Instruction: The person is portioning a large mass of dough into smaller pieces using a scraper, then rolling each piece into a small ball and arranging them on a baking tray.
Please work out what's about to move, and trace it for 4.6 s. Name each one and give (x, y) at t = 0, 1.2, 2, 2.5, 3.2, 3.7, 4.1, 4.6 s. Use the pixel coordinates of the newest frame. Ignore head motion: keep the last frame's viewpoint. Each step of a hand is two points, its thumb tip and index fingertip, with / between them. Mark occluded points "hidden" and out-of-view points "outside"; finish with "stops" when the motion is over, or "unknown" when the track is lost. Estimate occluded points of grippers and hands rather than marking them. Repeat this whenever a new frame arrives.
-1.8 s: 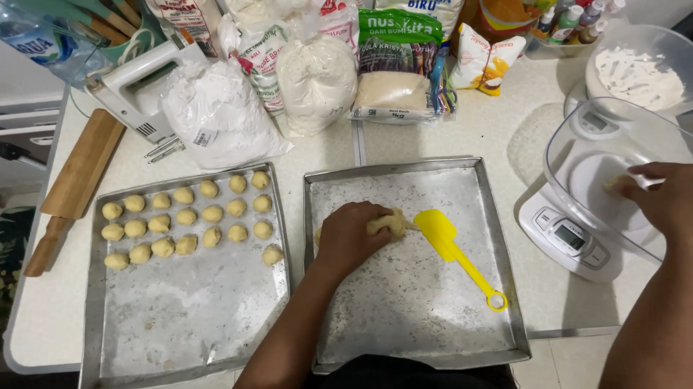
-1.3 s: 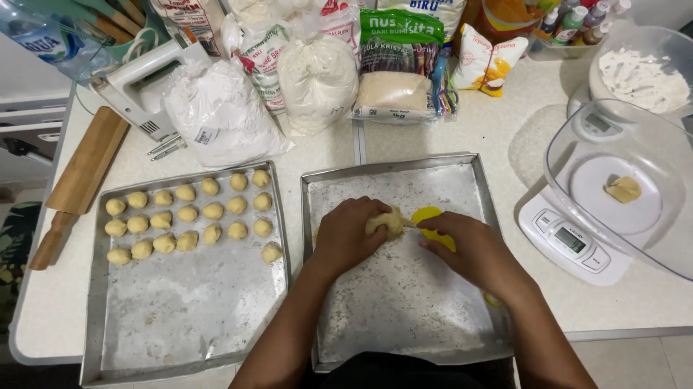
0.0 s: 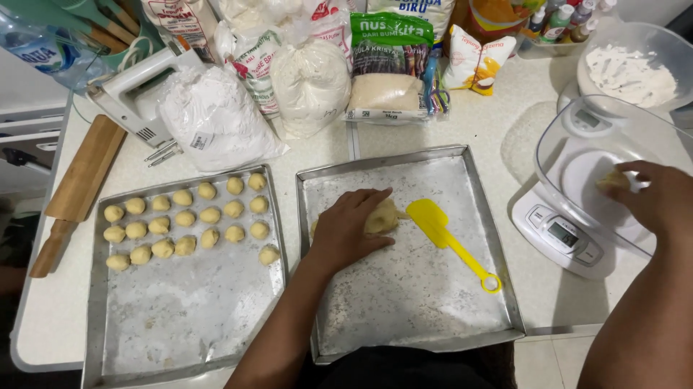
small dough ball: (613, 183) (409, 245) (391, 239) (399, 240) (397, 243) (389, 239) (383, 240) (400, 238)
left hand: (391, 243)/(390, 190) (398, 238)/(397, 237) (393, 236)/(387, 240) (394, 237)/(393, 231) (394, 236)/(396, 228) (388, 230)/(386, 219) (379, 229)/(380, 230) (395, 240)/(393, 230)
right hand: (601, 186)/(616, 168) (403, 241)/(401, 234) (404, 229)/(394, 220) (402, 238)/(393, 232) (401, 231)/(397, 228) (389, 248)/(395, 231) (379, 259)/(382, 225) (390, 247)/(398, 224)

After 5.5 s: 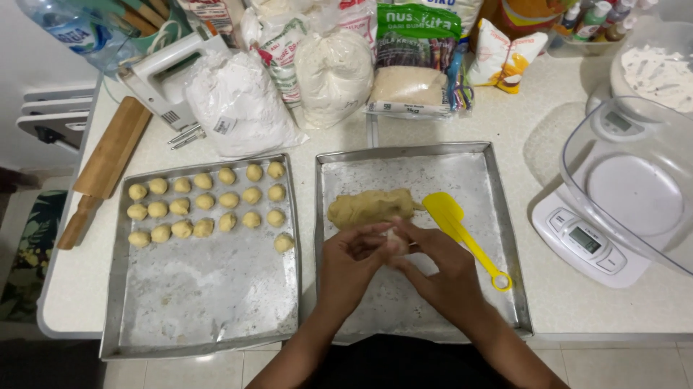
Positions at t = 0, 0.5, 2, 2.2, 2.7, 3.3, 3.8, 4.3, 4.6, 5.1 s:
yellow plastic spatula: (460, 233) (460, 233) (454, 226) (454, 224) (429, 196) (398, 182) (401, 189) (420, 215) (468, 221) (445, 205)
small dough ball: (395, 242) (251, 248) stops
left hand: (398, 246)/(391, 228) (243, 249)/(245, 237) (399, 209)/(401, 193) (411, 219)/(398, 192) (396, 208)/(402, 201) (400, 204)/(401, 206) (396, 201)/(393, 200) (394, 202)/(389, 193) stops
right hand: (391, 262)/(401, 221) (450, 225)/(456, 188) (447, 222)/(461, 196) (450, 215)/(457, 190) (426, 183)/(426, 171) (407, 189)/(399, 180) (410, 196)/(398, 188) (431, 219)/(419, 211) (465, 211)/(469, 186) (411, 217)/(387, 191)

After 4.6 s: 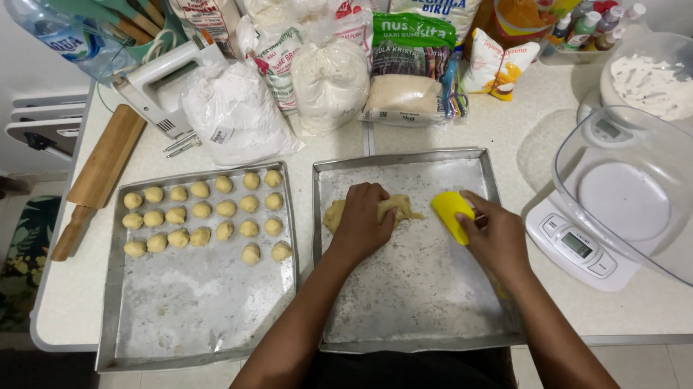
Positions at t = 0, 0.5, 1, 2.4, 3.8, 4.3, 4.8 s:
yellow plastic spatula: (463, 230) (441, 214) (420, 199) (444, 230) (423, 219) (448, 246) (460, 263)
left hand: (392, 214)/(387, 203) (391, 214)/(384, 206) (390, 208)/(384, 202) (409, 254)/(417, 240) (424, 241)/(425, 234) (426, 242)/(423, 230) (418, 226)/(413, 222)
right hand: (460, 219)/(464, 194) (407, 226)/(383, 200) (413, 226)/(407, 216) (444, 231)/(446, 206) (432, 217)/(428, 214) (446, 239)/(450, 223) (412, 234)/(414, 223)

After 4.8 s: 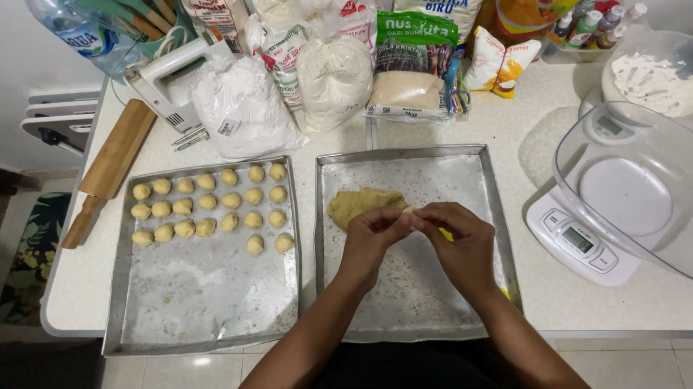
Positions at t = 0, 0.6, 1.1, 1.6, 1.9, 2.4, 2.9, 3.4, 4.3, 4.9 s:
yellow plastic spatula: (450, 238) (450, 238) (450, 238) (450, 238) (450, 238) (446, 238) (450, 237) (452, 237) (461, 236) (475, 221)
small dough ball: (409, 215) (413, 218) (481, 199) (636, 194) stops
left hand: (418, 214)/(414, 211) (406, 212)/(403, 215) (413, 218)/(412, 199) (374, 209)/(369, 187) (373, 209)/(370, 189) (372, 208)/(369, 191) (373, 207)/(370, 190) (374, 207)/(370, 190) (372, 206)/(370, 190) (430, 238)/(439, 226)
right hand: (413, 221)/(414, 210) (416, 217)/(420, 206) (495, 200)/(496, 195) (655, 178)/(648, 186) (497, 208)/(486, 197) (443, 227)/(437, 219) (444, 226)/(438, 218) (446, 221)/(440, 215) (463, 246)/(469, 209) (454, 224)/(471, 204)

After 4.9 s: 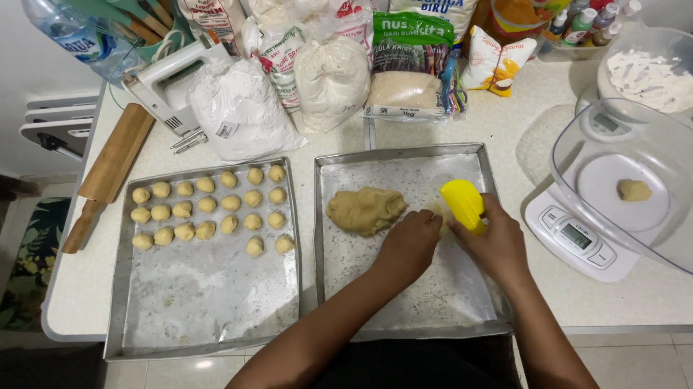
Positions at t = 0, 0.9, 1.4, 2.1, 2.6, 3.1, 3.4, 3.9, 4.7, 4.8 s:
yellow plastic spatula: (472, 219) (480, 210) (620, 174) (686, 167) (679, 166) (480, 214) (472, 223) (686, 154) (651, 169) (669, 161)
small dough ball: (633, 190) (633, 190) (635, 191) (636, 192) (635, 191) (627, 189) (627, 189) (627, 189) (625, 193) (624, 180)
left hand: (429, 238)/(438, 225) (423, 231)/(428, 230) (411, 233)/(424, 234) (414, 234)/(426, 235) (415, 232)/(427, 234) (420, 232)/(426, 230) (422, 231)/(429, 228) (432, 230)/(438, 216) (422, 250)/(431, 231) (426, 248)/(432, 225)
right hand: (452, 223)/(469, 203) (474, 225)/(471, 193) (584, 177)/(605, 169) (646, 180)/(646, 178) (644, 175)/(650, 180) (451, 224)/(452, 216) (445, 230)/(448, 222) (665, 175)/(659, 170) (620, 193)/(636, 186) (610, 187)/(629, 174)

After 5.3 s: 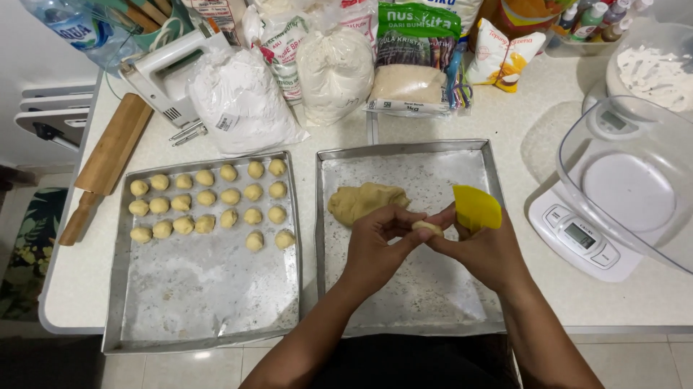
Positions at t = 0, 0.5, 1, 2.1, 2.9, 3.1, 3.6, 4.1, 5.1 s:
yellow plastic spatula: (474, 219) (468, 225) (475, 219) (477, 269) (480, 222) (476, 218) (463, 237) (476, 230) (438, 233)
small dough ball: (427, 228) (417, 228) (419, 222) (432, 209) (431, 208) (428, 215) (425, 210) (428, 215) (357, 223)
left hand: (433, 231)/(426, 217) (413, 225)/(417, 210) (417, 217)/(417, 213) (418, 215)/(408, 223) (422, 210)/(417, 210) (418, 210)/(415, 214) (411, 204)/(410, 208) (416, 211)/(414, 211) (355, 220)/(352, 218)
right hand: (418, 237)/(426, 221) (417, 233)/(424, 215) (423, 221)/(428, 211) (429, 227)/(431, 224) (437, 210)/(436, 211) (438, 209)/(435, 212) (413, 224)/(426, 200) (420, 228)/(435, 211) (393, 233)/(405, 196)

